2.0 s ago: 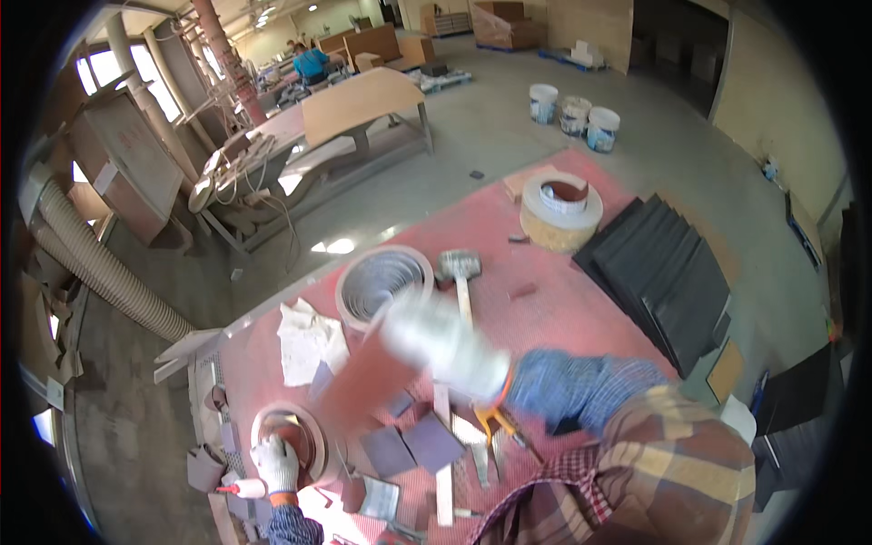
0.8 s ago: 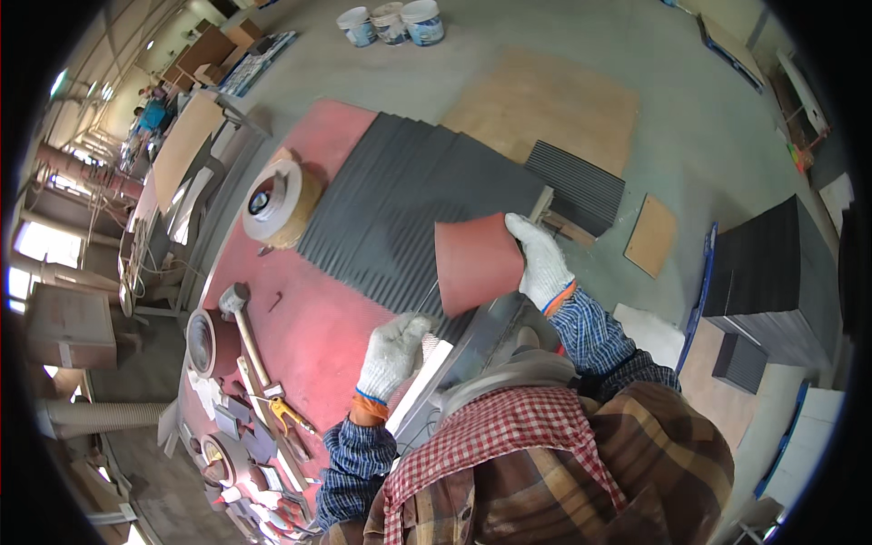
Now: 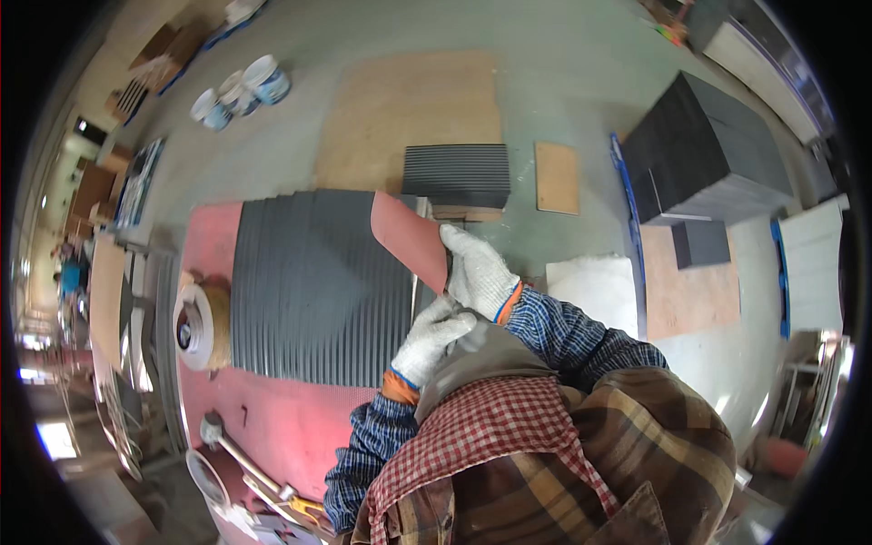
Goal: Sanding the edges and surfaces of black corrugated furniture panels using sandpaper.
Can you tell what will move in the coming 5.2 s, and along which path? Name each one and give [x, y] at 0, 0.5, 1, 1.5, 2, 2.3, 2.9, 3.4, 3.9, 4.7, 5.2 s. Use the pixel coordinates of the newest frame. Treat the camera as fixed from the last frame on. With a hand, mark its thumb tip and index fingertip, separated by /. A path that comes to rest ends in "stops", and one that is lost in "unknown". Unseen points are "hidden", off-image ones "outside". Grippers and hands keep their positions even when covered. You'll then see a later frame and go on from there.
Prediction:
red sandpaper sheet with printed backing: [410, 238] [542, 220] [433, 231] [246, 376] [298, 418] stops
black corrugated panel with tan back: [556, 177] [556, 177] [556, 177] [556, 177] [556, 177] [556, 177] [556, 177] [556, 177] [559, 180] [522, 105] [496, 50]
left hand: [469, 316]/[474, 301] [319, 378]/[360, 411] [332, 491]/[314, 494] [364, 496]/[355, 496] [357, 497]/[335, 499] [320, 389]/[281, 383] [540, 143]/[532, 136] [543, 197]/[531, 198] [543, 200]/[541, 209] [540, 163]/[557, 174] [533, 133]/[559, 143]
right hand: [448, 225]/[427, 223] [573, 219]/[561, 216] [458, 217]/[447, 216] [260, 402]/[251, 395] [334, 271]/[327, 267] [535, 199]/[538, 202] [611, 215]/[610, 224] [583, 211]/[588, 218] [583, 208]/[585, 220] [592, 103]/[596, 106] [549, 36]/[532, 40]

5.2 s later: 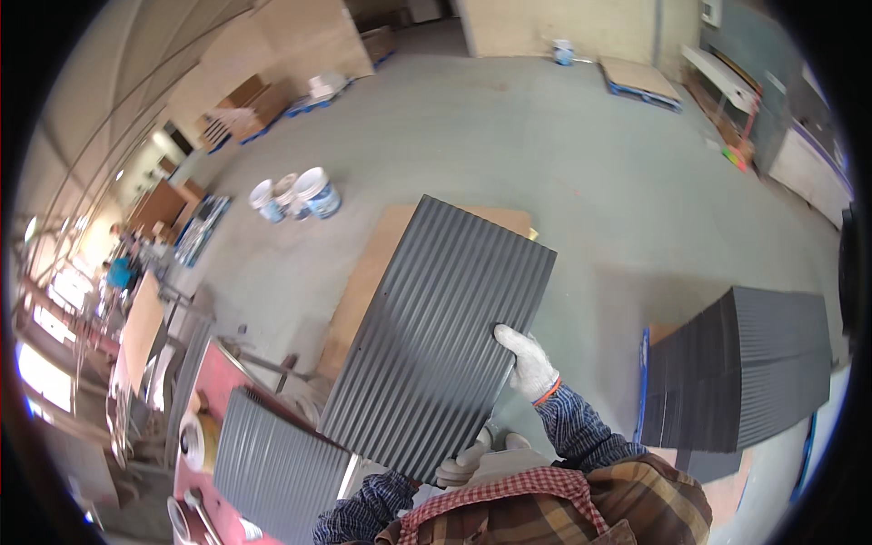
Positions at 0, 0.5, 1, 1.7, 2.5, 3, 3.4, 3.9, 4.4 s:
black corrugated panel with tan back: [439, 334] [362, 385] [307, 432] [309, 454] [320, 489] [305, 483] stops
stack of black corrugated panels: [279, 467] [279, 467] [279, 467] [279, 467] [279, 467] [279, 467] [279, 467] [253, 453] [242, 466]
left hand: [466, 422]/[483, 444] [427, 467]/[453, 485] [339, 498]/[368, 488] [331, 524]/[344, 518] [326, 544]/[336, 543] [258, 530]/[268, 529] [230, 488]/[247, 487] [228, 472]/[232, 470] [210, 488]/[232, 485]
right hand: [499, 330]/[485, 323] [417, 363]/[400, 357] [340, 383]/[329, 390] [341, 423]/[337, 428] [354, 439]/[375, 449] [288, 375]/[300, 379] [261, 363]/[273, 369] [250, 386]/[264, 380] [252, 358]/[264, 380]

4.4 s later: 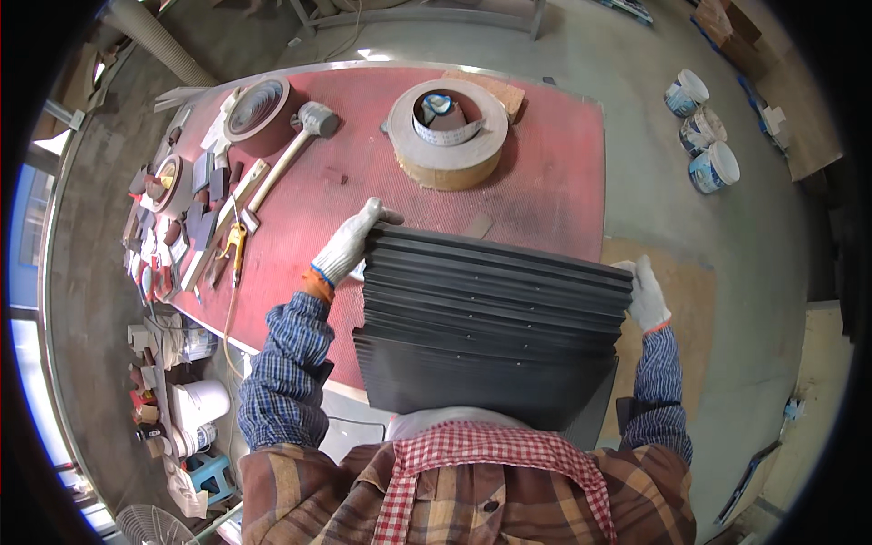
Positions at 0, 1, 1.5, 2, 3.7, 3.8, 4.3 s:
stack of black corrugated panels: [490, 316] [475, 412] [453, 456] [383, 481] [491, 411] [494, 412] [517, 406]
left hand: [372, 198]/[398, 224] [340, 325]/[349, 351] [318, 362]/[330, 383] [254, 401]/[275, 412] [288, 348]/[320, 308] [291, 347]/[324, 310] [311, 344]/[344, 308]
right hand: [641, 254]/[608, 269] [596, 376]/[598, 385] [599, 416]/[580, 435] [550, 404]/[533, 427] [606, 377]/[600, 350] [609, 383]/[600, 354] [616, 381]/[620, 354]

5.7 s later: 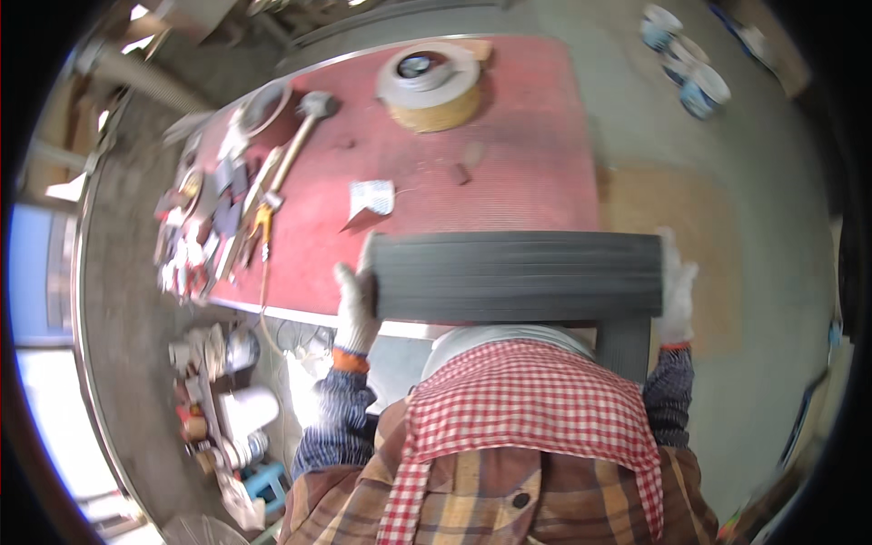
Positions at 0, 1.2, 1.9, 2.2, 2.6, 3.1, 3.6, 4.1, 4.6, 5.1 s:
stack of black corrugated panels: [516, 278] [492, 266] [505, 266] [499, 268] [506, 270] [506, 267] [510, 267] [521, 266] stops
left hand: [332, 263]/[374, 237] [366, 265]/[391, 239] [335, 269]/[379, 234] [347, 268]/[388, 236] [347, 268]/[388, 240] [344, 264]/[383, 236] [347, 288]/[378, 248] [348, 227]/[365, 202] [348, 218]/[372, 198] [347, 220]/[372, 200]
right hand: [689, 266]/[656, 238] [578, 321]/[580, 231] [576, 318]/[578, 232] [573, 317]/[575, 231] [571, 317]/[574, 233] [571, 312]/[573, 228] [566, 310]/[569, 225] [553, 311]/[560, 225] [652, 308]/[653, 271] [628, 314]/[630, 279]

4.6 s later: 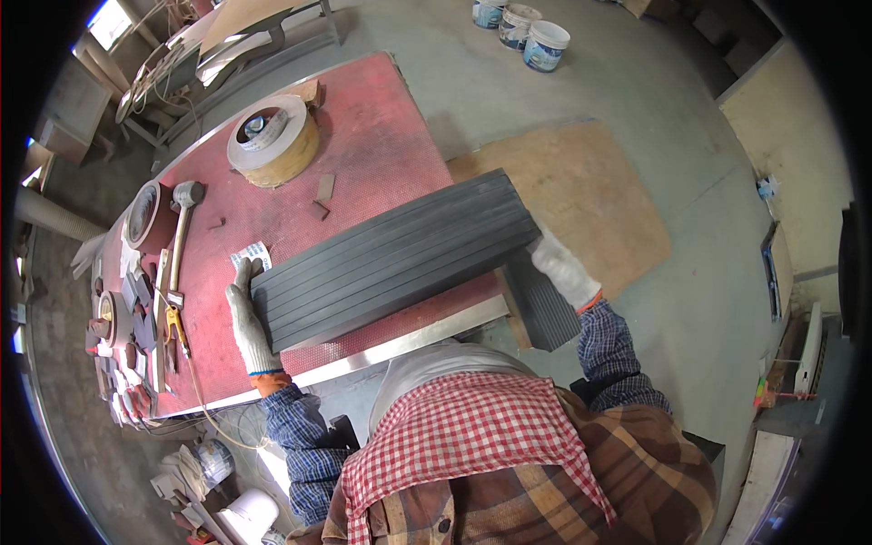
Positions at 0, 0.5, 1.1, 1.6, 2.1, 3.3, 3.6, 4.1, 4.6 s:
red sandpaper sheet with printed backing: [251, 259] [251, 259] [251, 259] [251, 259] [251, 259] [357, 210] [360, 219] [349, 199] [533, 200]
stack of black corrugated panels: [395, 262] [396, 261] [377, 271] [370, 269] [368, 267] [392, 264] [392, 264] [392, 264] [411, 249]
left hand: [227, 284]/[245, 260] [227, 287]/[245, 262] [222, 292]/[252, 261] [231, 315]/[260, 276] [254, 306]/[269, 278] [401, 297]/[373, 236] [404, 319]/[373, 242] [397, 313]/[367, 229] [398, 316]/[368, 223]
right hand: [534, 244]/[525, 213] [516, 262]/[507, 232] [465, 282]/[440, 184] [449, 291]/[403, 210] [454, 290]/[411, 212] [433, 297]/[402, 215] [435, 256]/[418, 207] [389, 242]/[373, 210] [550, 215]/[540, 225]

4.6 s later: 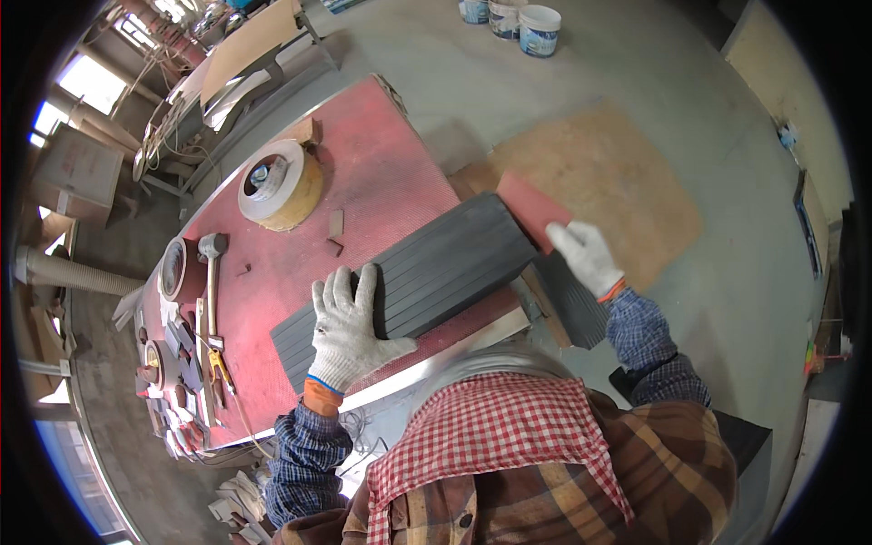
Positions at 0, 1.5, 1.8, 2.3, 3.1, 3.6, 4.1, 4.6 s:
red sandpaper sheet with printed backing: [533, 210] [525, 240] [525, 239] [497, 234] [493, 238] [536, 252] [540, 256] [521, 229]
stack of black corrugated panels: [413, 282] [451, 265] [439, 260] [437, 265] [432, 266] [467, 251] [468, 253] [461, 256]
left hand: [411, 347]/[367, 263] [461, 319]/[434, 230] [460, 324]/[441, 230] [463, 322]/[442, 233] [465, 315]/[441, 228] [462, 317]/[427, 224] [459, 323]/[418, 227] [458, 326]/[417, 229]
right hand: [551, 223]/[546, 234] [514, 309]/[499, 253] [507, 266]/[491, 237] [494, 264]/[474, 236] [492, 255]/[476, 232] [520, 295]/[507, 256] [516, 271]/[507, 253] [502, 253]/[488, 229]

